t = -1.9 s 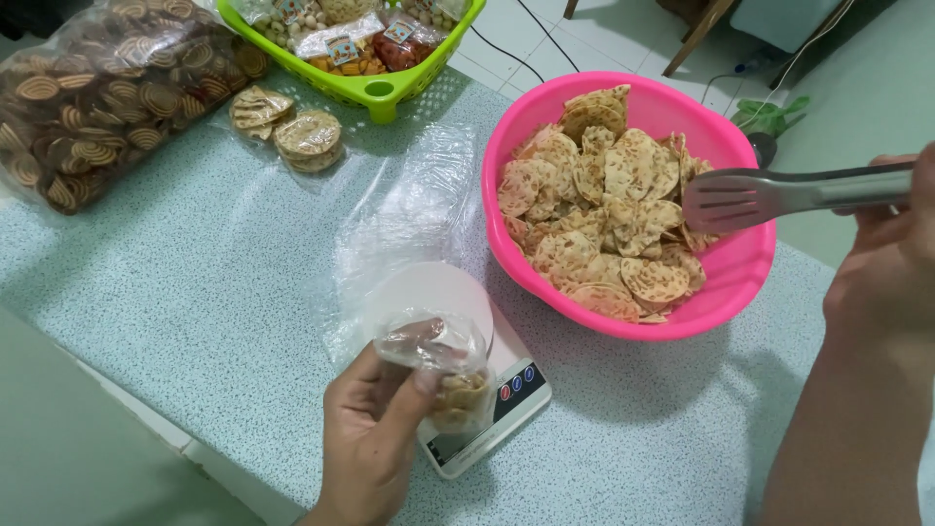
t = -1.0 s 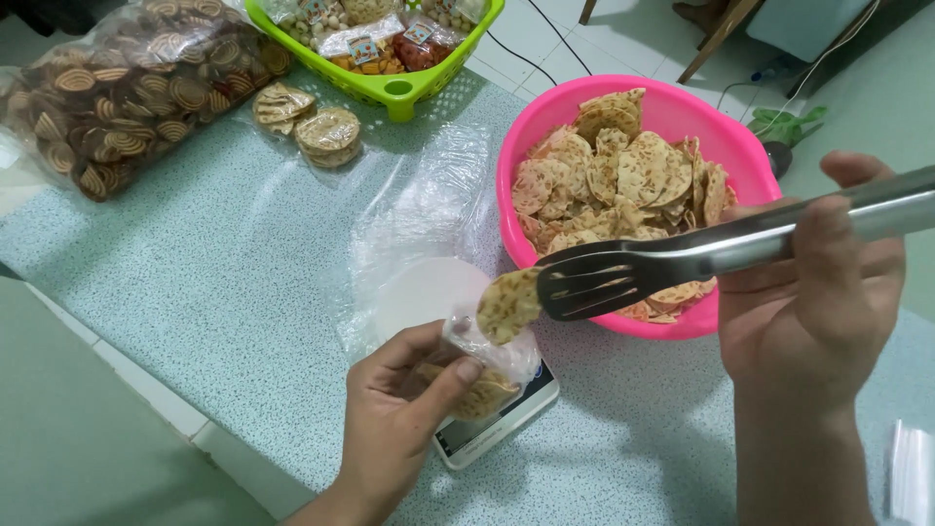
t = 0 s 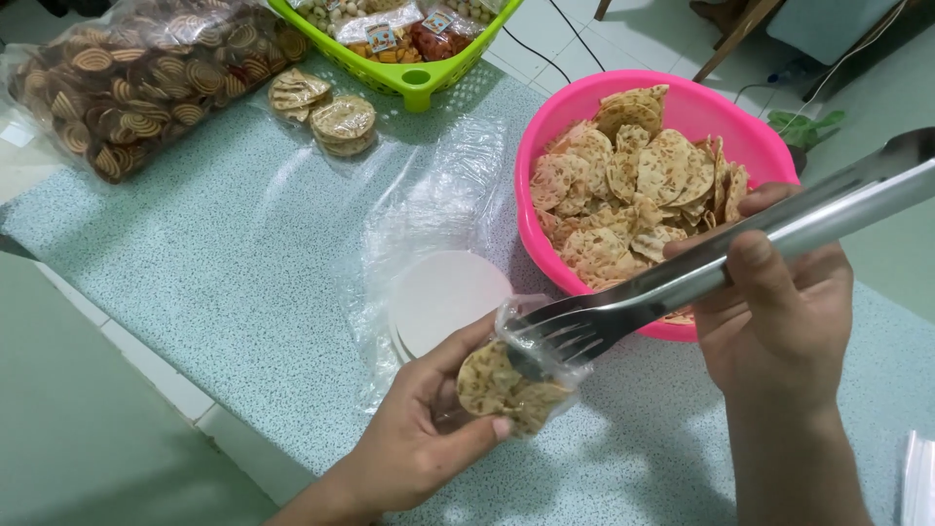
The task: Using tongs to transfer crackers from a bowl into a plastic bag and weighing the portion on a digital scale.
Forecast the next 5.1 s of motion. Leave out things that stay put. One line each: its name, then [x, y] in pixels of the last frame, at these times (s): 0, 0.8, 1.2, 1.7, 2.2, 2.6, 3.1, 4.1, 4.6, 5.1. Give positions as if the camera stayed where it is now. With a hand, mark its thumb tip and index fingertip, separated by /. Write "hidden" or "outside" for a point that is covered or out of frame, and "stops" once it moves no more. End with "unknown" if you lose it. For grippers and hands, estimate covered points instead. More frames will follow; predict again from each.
metal tongs: [745, 251] [744, 285] [752, 276] [829, 235] [790, 199] [800, 200] [846, 227] [859, 189] [845, 186] [810, 190]
small clear plastic bag of crackers: [519, 373] [504, 356] [519, 352] [491, 341] [462, 321] [469, 339] [478, 375] [427, 348] [473, 378] [433, 320]
oval speckled cracker: [488, 380] [471, 362] [484, 356] [452, 354] [437, 338] [438, 359] hidden hidden hidden hidden
left hand: [517, 425]/[521, 315] [518, 398]/[498, 349] [503, 371]/[503, 353] [488, 364]/[481, 330] [483, 377]/[480, 313] [491, 397]/[475, 335] [533, 436]/[522, 384] [427, 325]/[469, 291] [458, 378]/[458, 322] [403, 321]/[385, 275]
right hand: [740, 238]/[742, 202] [731, 281]/[750, 240] [753, 262]/[771, 226] [896, 216]/[888, 182] [709, 191]/[731, 184] [692, 220]/[767, 159] [802, 253]/[868, 192] [817, 169]/[830, 161] [765, 172]/[761, 175] [739, 186]/[764, 166]

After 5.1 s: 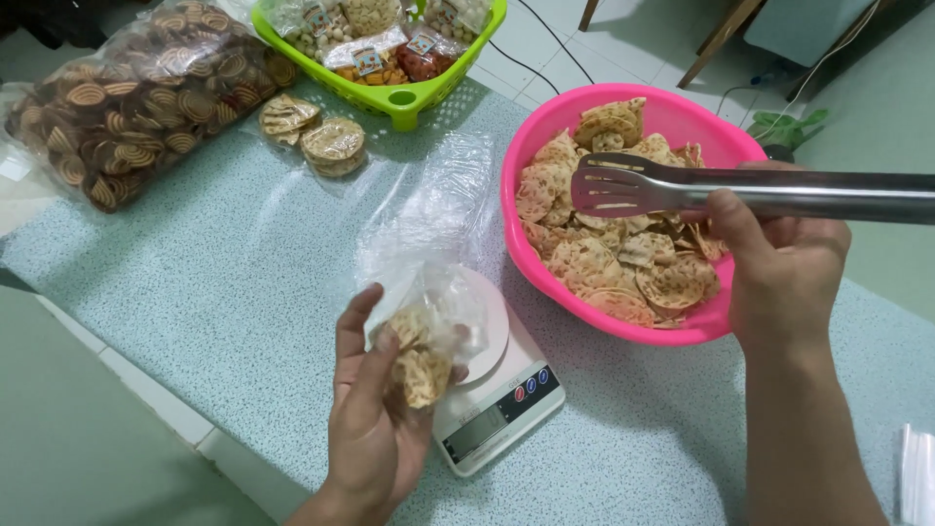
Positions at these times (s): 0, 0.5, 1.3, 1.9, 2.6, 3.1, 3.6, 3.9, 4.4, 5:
metal tongs: [782, 194] [743, 208] [791, 190] [767, 250] [731, 245] [720, 244] [688, 269] [816, 208] [767, 219] [814, 189]
small clear plastic bag of crackers: [424, 336] [458, 341] [456, 350] [476, 363] [484, 372] [500, 370] [493, 371] [436, 347] [444, 341] [453, 345]
round speckled cracker: hidden [544, 188] [560, 186] [526, 317] [504, 378] [492, 382] hidden hidden hidden hidden
left hand: [394, 338]/[376, 293] [431, 370]/[419, 309] [448, 371]/[417, 304] [483, 386]/[479, 346] [476, 366]/[484, 347] [468, 424]/[476, 330] [471, 391]/[471, 350] [422, 354]/[427, 314] [404, 345]/[416, 306] [430, 362]/[438, 309]
right hand: [714, 193]/[738, 173] [657, 219]/[684, 207] [759, 185]/[733, 206] [780, 253]/[741, 226] [707, 262]/[676, 249] [679, 276]/[652, 252] [629, 318]/[618, 285] [782, 207]/[783, 183] [671, 215]/[719, 171] [741, 172]/[788, 160]

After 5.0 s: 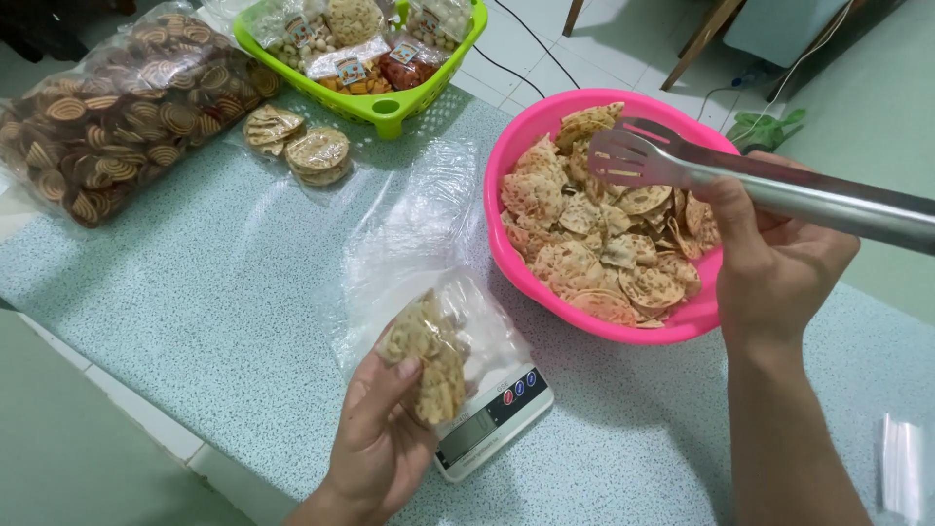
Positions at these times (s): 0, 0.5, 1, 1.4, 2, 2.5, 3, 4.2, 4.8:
metal tongs: [782, 190] [741, 199] [734, 197] [760, 189] [757, 216] [723, 235] [682, 252] [660, 269] [751, 205]
small clear plastic bag of crackers: [438, 351] [445, 339] [448, 341] [440, 341] [443, 352] [457, 357] [441, 366] [448, 363] [412, 342]
large speckled cracker: [529, 196] [529, 196] [529, 196] [549, 182] [544, 303] [520, 344] [458, 372] [438, 386] [411, 354]
left hand: [415, 368]/[424, 316] [425, 366]/[430, 329] [430, 362]/[427, 311] [423, 358]/[414, 314] [428, 374]/[402, 304] [460, 389]/[415, 305] [488, 410]/[447, 329] [425, 416]/[401, 297] [416, 361]/[379, 307]
right hand: [712, 175]/[757, 162] [671, 193]/[671, 201] [673, 194]/[662, 206] [724, 169]/[703, 207] [768, 205]/[725, 219] [725, 230]/[683, 227] [660, 264]/[632, 252] [628, 303]/[599, 276] [756, 204]/[709, 217]

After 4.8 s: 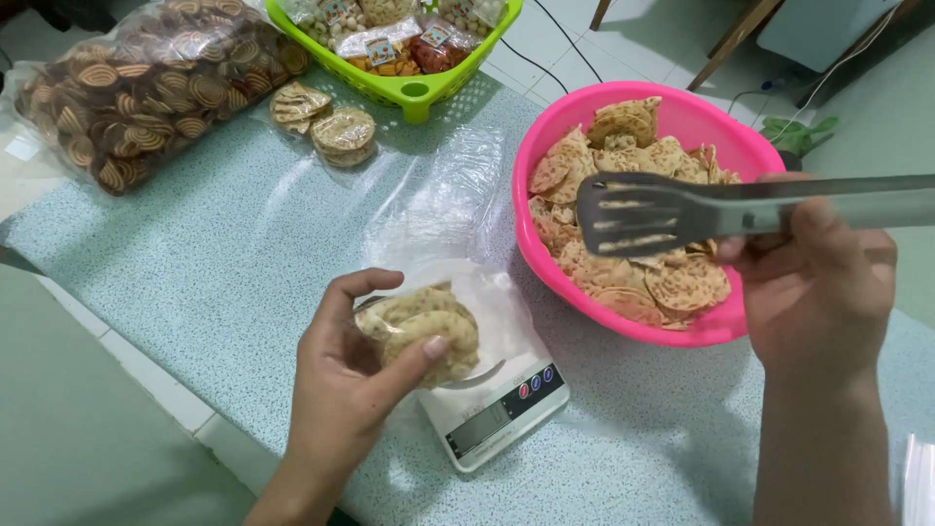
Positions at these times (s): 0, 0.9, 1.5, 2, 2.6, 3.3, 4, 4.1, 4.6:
metal tongs: [804, 209] [781, 195] [784, 196] [788, 195] [789, 194] [769, 205] [801, 211] [789, 207] [781, 200]
small clear plastic bag of crackers: [438, 329] [462, 325] [462, 325] [462, 325] [464, 323] [376, 308] [411, 337] [406, 332] [394, 353]
left hand: [442, 348]/[406, 292] [394, 345]/[377, 325] [453, 358]/[451, 352] [491, 375]/[473, 340] [491, 358]/[474, 351] [327, 317]/[346, 281] [445, 376]/[385, 297] [435, 373]/[376, 292] [418, 376]/[388, 320]
right hand: [810, 208]/[754, 219] [794, 192]/[753, 194] [799, 187]/[758, 197] [798, 186]/[755, 196] [798, 186]/[757, 195] [713, 208]/[723, 192] [782, 188]/[823, 189] [766, 185]/[802, 187] [740, 178]/[746, 182]

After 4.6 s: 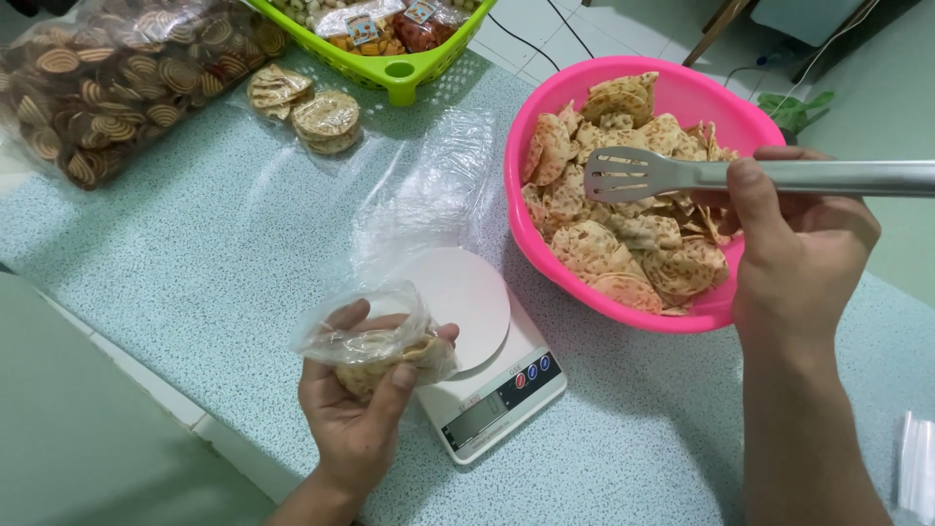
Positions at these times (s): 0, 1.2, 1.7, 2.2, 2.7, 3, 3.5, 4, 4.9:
metal tongs: [782, 177] [726, 266] [689, 262] [722, 258] [762, 180] [763, 181] [768, 182] [796, 177] [790, 177]
small clear plastic bag of crackers: [380, 348] [441, 382] [436, 370] [416, 357] [446, 314] [442, 313] [442, 313] [442, 313] [371, 347]
small speckled cracker: [580, 190] [463, 341] [449, 356] hidden hidden hidden hidden hidden hidden
left hand: [406, 370]/[373, 314] [448, 402]/[444, 352] [443, 382]/[439, 338] [408, 361]/[414, 346] [449, 287]/[423, 243] [369, 275]/[367, 264] [404, 288]/[400, 274] [491, 369]/[421, 279] [422, 343]/[332, 296]
right hand: [739, 155]/[745, 158] [723, 273]/[722, 229] [662, 276]/[667, 239] [722, 273]/[716, 214] [763, 174]/[762, 157] [773, 173]/[763, 155] [774, 172]/[760, 154] [791, 162]/[802, 154] [790, 164]/[795, 153]

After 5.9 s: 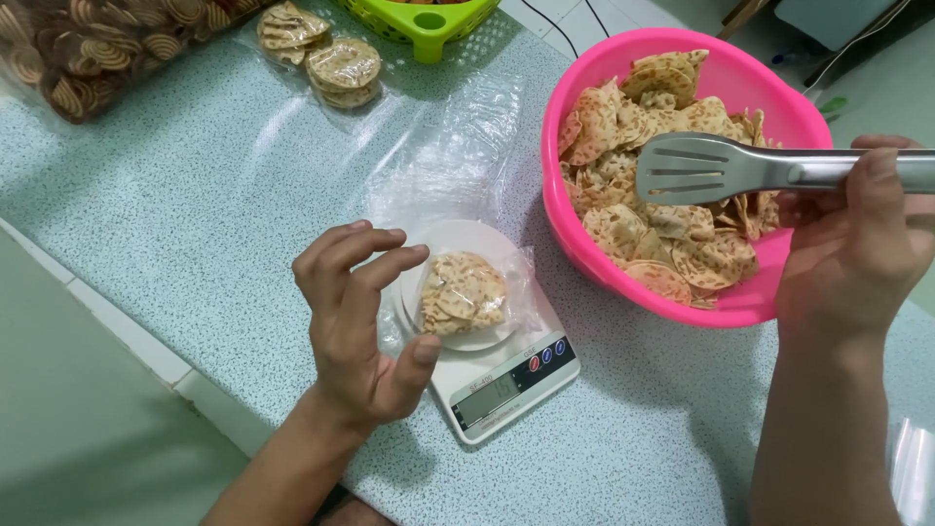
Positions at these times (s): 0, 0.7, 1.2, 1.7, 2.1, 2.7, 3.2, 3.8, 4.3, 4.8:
metal tongs: [847, 171] [847, 171] [844, 171] [847, 172] [889, 170] [874, 195] [892, 171] [908, 155] [897, 154] [883, 155]
small clear plastic bag of crackers: [470, 294] [470, 294] [470, 294] [470, 294] [468, 293] [377, 292] [382, 288] [557, 144] [574, 253] [508, 248]
left hand: [426, 340]/[415, 257] [481, 313]/[456, 243] [483, 313]/[457, 251] [504, 369]/[469, 231] [488, 326]/[459, 245] [332, 314]/[396, 264] [438, 314]/[382, 284] [612, 171]/[555, 122] [615, 285]/[570, 248] [525, 239]/[513, 217]
right hand: [880, 156]/[859, 150] [874, 155]/[854, 149] [870, 160]/[860, 146] [860, 156]/[849, 140] [871, 151]/[860, 144] [845, 185]/[818, 175] [865, 160]/[834, 169] [873, 146]/[889, 122] [860, 143]/[869, 140] [833, 150]/[851, 135]

